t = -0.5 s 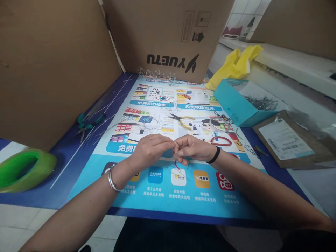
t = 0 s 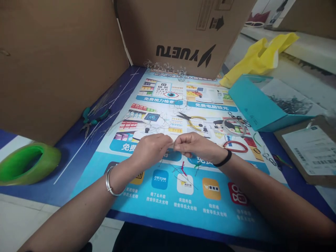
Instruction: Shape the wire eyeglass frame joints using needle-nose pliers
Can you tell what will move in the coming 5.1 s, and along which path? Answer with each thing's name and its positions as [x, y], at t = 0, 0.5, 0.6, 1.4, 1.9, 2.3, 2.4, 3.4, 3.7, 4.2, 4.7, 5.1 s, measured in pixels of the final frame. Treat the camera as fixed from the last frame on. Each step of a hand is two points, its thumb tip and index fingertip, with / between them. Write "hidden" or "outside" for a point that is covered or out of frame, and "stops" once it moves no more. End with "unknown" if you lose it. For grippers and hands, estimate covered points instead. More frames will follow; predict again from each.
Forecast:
thin wire piece with pale tip: [172, 146] [171, 144] [172, 143] [168, 137] [168, 136] [171, 137] [171, 137] [183, 148] [182, 147] [178, 143] [176, 144] [172, 142]
wire with green sleeve: [197, 167] [197, 167] [197, 167] [197, 167] [201, 163] [205, 160] [207, 152] hidden hidden hidden hidden hidden
left hand: [168, 143]/[169, 145] [168, 145]/[170, 146] [170, 145]/[170, 146] [168, 138]/[166, 137] [167, 137]/[166, 137] [168, 137]/[167, 137] [168, 137]/[167, 136] [178, 146]/[179, 148] [177, 146]/[177, 149] [177, 137]/[176, 143] [175, 139]/[171, 143] [173, 136]/[169, 141]
right hand: [175, 148]/[177, 151] [175, 151]/[176, 150] [175, 149]/[176, 149] [193, 150]/[194, 155] [201, 164]/[200, 171] [204, 159]/[203, 162] [204, 156]/[203, 158] [187, 153]/[186, 155] [186, 148]/[187, 149] [180, 143]/[182, 144] [179, 149]/[179, 151] [180, 153]/[181, 154]

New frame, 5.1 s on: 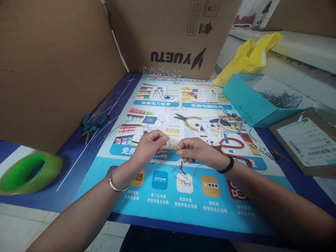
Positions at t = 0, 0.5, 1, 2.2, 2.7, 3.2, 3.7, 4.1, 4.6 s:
thin wire piece with pale tip: [170, 143] [170, 141] [171, 141] [170, 143] [170, 142] [167, 139] [167, 140] [186, 165] [181, 154]
wire with red sleeve: [182, 167] [182, 167] [182, 167] [192, 158] [186, 166] [187, 163] [189, 161] [186, 156] [192, 151]
wire with green sleeve: hidden [220, 152] [191, 172] [187, 178] [191, 177] [192, 166] [195, 165] [190, 157] [192, 147]
left hand: [169, 137]/[166, 142] [168, 137]/[168, 139] [169, 138]/[169, 140] [169, 140]/[169, 141] [169, 140]/[169, 142] [164, 137]/[164, 138] [164, 139]/[164, 136] [187, 166]/[185, 164] [182, 152]/[178, 154]
right hand: [177, 153]/[179, 154] [223, 150]/[225, 155] [196, 171]/[202, 179] [199, 160]/[198, 161] [188, 178]/[191, 178] [195, 170]/[198, 169] [194, 166]/[195, 161] [192, 162]/[191, 156] [196, 153]/[195, 149]

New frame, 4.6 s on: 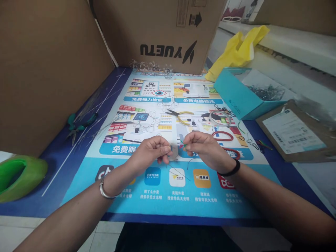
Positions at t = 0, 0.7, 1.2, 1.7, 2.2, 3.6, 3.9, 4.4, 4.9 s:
thin wire piece with pale tip: [172, 149] [172, 150] [172, 150] [173, 150] [173, 152] [161, 142] [162, 136] stops
wire with red sleeve: [182, 146] [182, 153] [178, 151] [175, 163] [176, 159] hidden hidden hidden hidden
left hand: [173, 148]/[169, 150] [170, 151]/[168, 155] [170, 149]/[167, 151] [168, 150]/[170, 153] [170, 151]/[170, 156] [160, 141]/[163, 142] [157, 134]/[161, 141] [160, 139]/[158, 141] [159, 139]/[158, 141]
right hand: [187, 148]/[186, 143] [188, 152]/[179, 146] [180, 151]/[176, 152] [179, 159]/[176, 162] [177, 155]/[176, 159] [161, 144]/[166, 150] [164, 136]/[167, 139] [165, 135]/[163, 137] [161, 137]/[163, 138]

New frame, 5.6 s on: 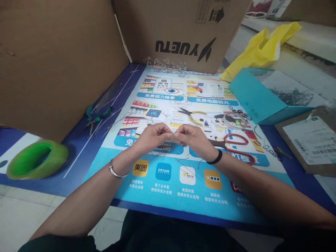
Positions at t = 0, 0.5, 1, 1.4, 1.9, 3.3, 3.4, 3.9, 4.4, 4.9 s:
thin wire piece with pale tip: [173, 135] [175, 138] [173, 145] [182, 150] [194, 156] [171, 129] [171, 128] [172, 130] [172, 129] [169, 125]
thin bare wire: [187, 172] [187, 172] [185, 167] [193, 158] [204, 147] hidden hidden hidden hidden hidden
left hand: [171, 135]/[169, 136] [171, 140]/[171, 142] [171, 145]/[171, 147] [173, 153]/[174, 156] [189, 155]/[187, 155] [170, 129]/[168, 131] [168, 129]/[167, 130] [176, 136]/[173, 141] [172, 131]/[171, 137] [158, 128]/[157, 132]
right hand: [175, 134]/[178, 137] [181, 142]/[180, 144] [189, 158]/[189, 162] [208, 145]/[207, 148] [207, 140]/[205, 142] [173, 129]/[173, 131] [173, 129]/[173, 131] [174, 131]/[171, 127] [176, 128]/[176, 131] [176, 127]/[175, 129]

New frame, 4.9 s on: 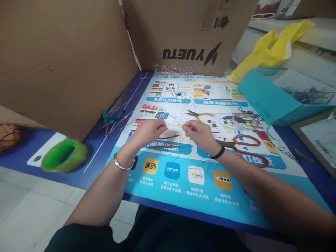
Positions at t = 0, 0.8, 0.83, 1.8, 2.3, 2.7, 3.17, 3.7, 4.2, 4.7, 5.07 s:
thin wire piece with pale tip: [176, 126] [169, 131] [169, 131] hidden hidden hidden hidden hidden hidden hidden hidden
thin bare wire: hidden hidden hidden [178, 151] [178, 149] [189, 147] [222, 154] [216, 159] [220, 159] [218, 161] [210, 158]
left hand: [166, 129]/[165, 132] [155, 134]/[154, 137] [155, 134]/[154, 137] [159, 146]/[158, 150] [159, 151]/[157, 155] [163, 154]/[163, 156] [213, 169]/[212, 171] [204, 160]/[202, 160] [212, 160]/[207, 160] [211, 169]/[204, 165] [199, 160]/[194, 162]
right hand: [182, 127]/[182, 130] [180, 133]/[179, 133] [180, 133]/[179, 132] [193, 149]/[191, 151] [196, 149]/[199, 153] [207, 146]/[206, 148] [237, 145]/[234, 148] [237, 160]/[234, 163] [237, 162]/[239, 168] [226, 164]/[231, 163] [225, 160]/[225, 164]

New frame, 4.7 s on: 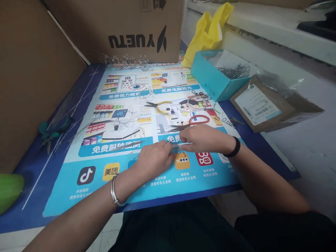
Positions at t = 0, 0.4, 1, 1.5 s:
thin bare wire: [177, 146] [170, 145] [173, 140] [174, 144]
left hand: [172, 155]/[167, 153] [160, 149]/[157, 152] [163, 141]/[160, 141] [159, 147]/[158, 152]
right hand: [182, 146]/[188, 144] [182, 143]/[184, 145] [188, 140]/[190, 144] [194, 142]/[194, 146]

